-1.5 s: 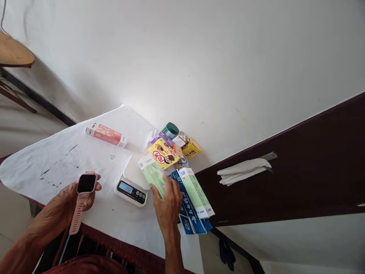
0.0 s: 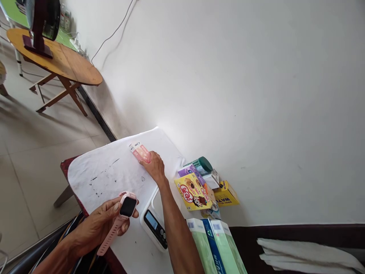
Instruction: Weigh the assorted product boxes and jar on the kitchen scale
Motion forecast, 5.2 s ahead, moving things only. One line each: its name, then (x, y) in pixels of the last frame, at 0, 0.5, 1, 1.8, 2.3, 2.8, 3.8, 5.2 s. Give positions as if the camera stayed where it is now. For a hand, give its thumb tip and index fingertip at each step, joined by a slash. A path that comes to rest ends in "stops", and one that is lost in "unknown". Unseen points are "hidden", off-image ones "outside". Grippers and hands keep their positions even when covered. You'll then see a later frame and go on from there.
pink toothpaste box: (141, 153) (230, 239) (216, 254) (213, 249) (172, 214) (183, 220) (215, 250) (164, 158)
left hand: (122, 201)/(135, 203) (121, 203)/(134, 201) (122, 203)/(136, 202) (120, 203)/(133, 200) (121, 203)/(132, 199) (118, 200)/(130, 196) (120, 202)/(133, 200) (128, 196)/(136, 207)
right hand: (142, 161)/(148, 157) (224, 241)/(231, 236) (215, 257)/(224, 250) (213, 253)/(219, 252) (172, 222)/(181, 210) (186, 231)/(194, 220) (218, 260)/(224, 253) (166, 164)/(169, 157)

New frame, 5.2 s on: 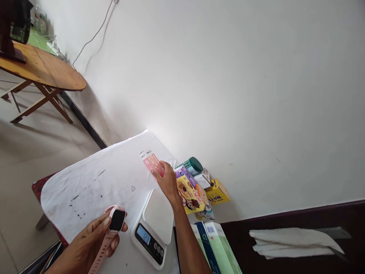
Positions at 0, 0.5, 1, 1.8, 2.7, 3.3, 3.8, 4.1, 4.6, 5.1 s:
pink smartwatch: (117, 221) (117, 221) (117, 220) (117, 224) (117, 222) (117, 222) (116, 222) (116, 222) (115, 222) (122, 262)
light green toothpaste box: (200, 245) (200, 245) (200, 245) (198, 261) (163, 210) (164, 210) (150, 152) (149, 149) (152, 152) (152, 152)
pink toothpaste box: (153, 164) (153, 144) (157, 147) stops
light green toothpaste box: (222, 249) (222, 249) (222, 249) (222, 249) (222, 249) (222, 249) (222, 249) (222, 249) (222, 249) (224, 256)
right hand: (155, 171)/(159, 162) (155, 147)/(158, 145) (157, 162)/(160, 155) (200, 263)/(204, 251) (165, 215)/(169, 201) (166, 216)/(168, 204) (151, 156)/(154, 151) (151, 153)/(152, 148) (174, 210)/(177, 200) (233, 264)/(246, 258)

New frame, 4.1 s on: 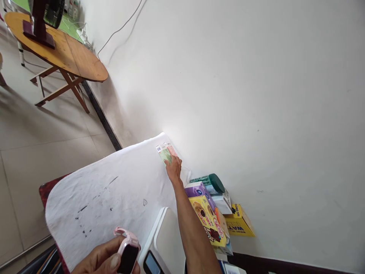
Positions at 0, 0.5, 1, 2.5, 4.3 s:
pink smartwatch: (124, 258) (123, 256) outside outside outside
black and gold box: outside outside outside (174, 245) (176, 155)
right hand: (166, 160)/(168, 155) (192, 245)/(197, 231) outside (186, 268)/(196, 245) (183, 167)/(189, 160)

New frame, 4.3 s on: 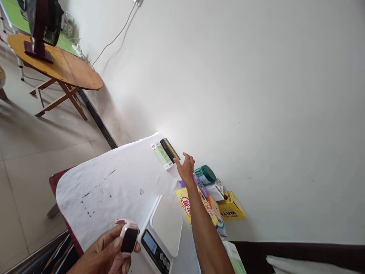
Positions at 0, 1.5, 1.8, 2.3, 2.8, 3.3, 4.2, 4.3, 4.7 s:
pink smartwatch: (129, 241) (129, 250) (128, 249) (128, 251) (128, 247) (130, 241) (128, 247) stops
light green toothpaste box: (236, 259) outside (177, 234) (176, 232) (171, 165) (165, 153) stops
left hand: (126, 234)/(137, 232) (125, 248)/(135, 241) (124, 247)/(136, 238) (124, 247)/(136, 242) (123, 241)/(136, 243) (125, 234)/(135, 235) (123, 245)/(135, 237) (124, 245)/(135, 238) (125, 248)/(137, 237)
right hand: (176, 159)/(181, 153) outside/(216, 260) (175, 235)/(182, 220) (178, 241)/(187, 224) (171, 174)/(177, 166) (166, 155)/(168, 152) outside outside outside

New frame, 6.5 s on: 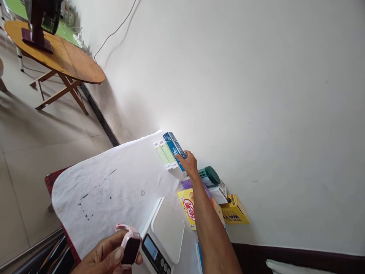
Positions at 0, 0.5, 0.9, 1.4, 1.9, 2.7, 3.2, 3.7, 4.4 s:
pink smartwatch: hidden (128, 257) (128, 262) (130, 267) (129, 264) (128, 264) (129, 259) stops
blue toothpaste box: outside outside outside outside (180, 253) (161, 172) (161, 158) (164, 156) (174, 172)
yellow snack box: (188, 207) (188, 207) (188, 207) (188, 207) (188, 207) (188, 207) (188, 207) (188, 207) (200, 212)
right hand: (176, 154)/(183, 151) (225, 217)/(230, 208) outside outside (176, 246)/(185, 224) (160, 176)/(166, 169) (161, 166)/(166, 161) (165, 164)/(170, 160) (202, 218)/(211, 209)

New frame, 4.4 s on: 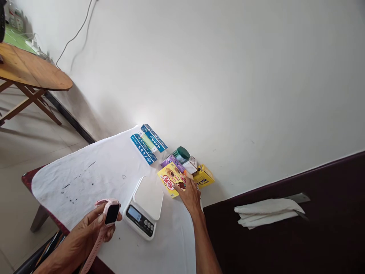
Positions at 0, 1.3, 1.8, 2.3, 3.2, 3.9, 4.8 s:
yellow snack box: (173, 180) (164, 192) (164, 194) (163, 163) (150, 138) stops
orange box: (188, 180) (188, 180) (188, 180) (188, 180) (188, 180) (184, 182) (162, 193)
right hand: (176, 184)/(182, 176) (168, 206)/(169, 193) (172, 207)/(174, 191) (164, 173)/(166, 171) (166, 162)/(173, 159) (182, 181)/(192, 181) (164, 201)/(178, 184)

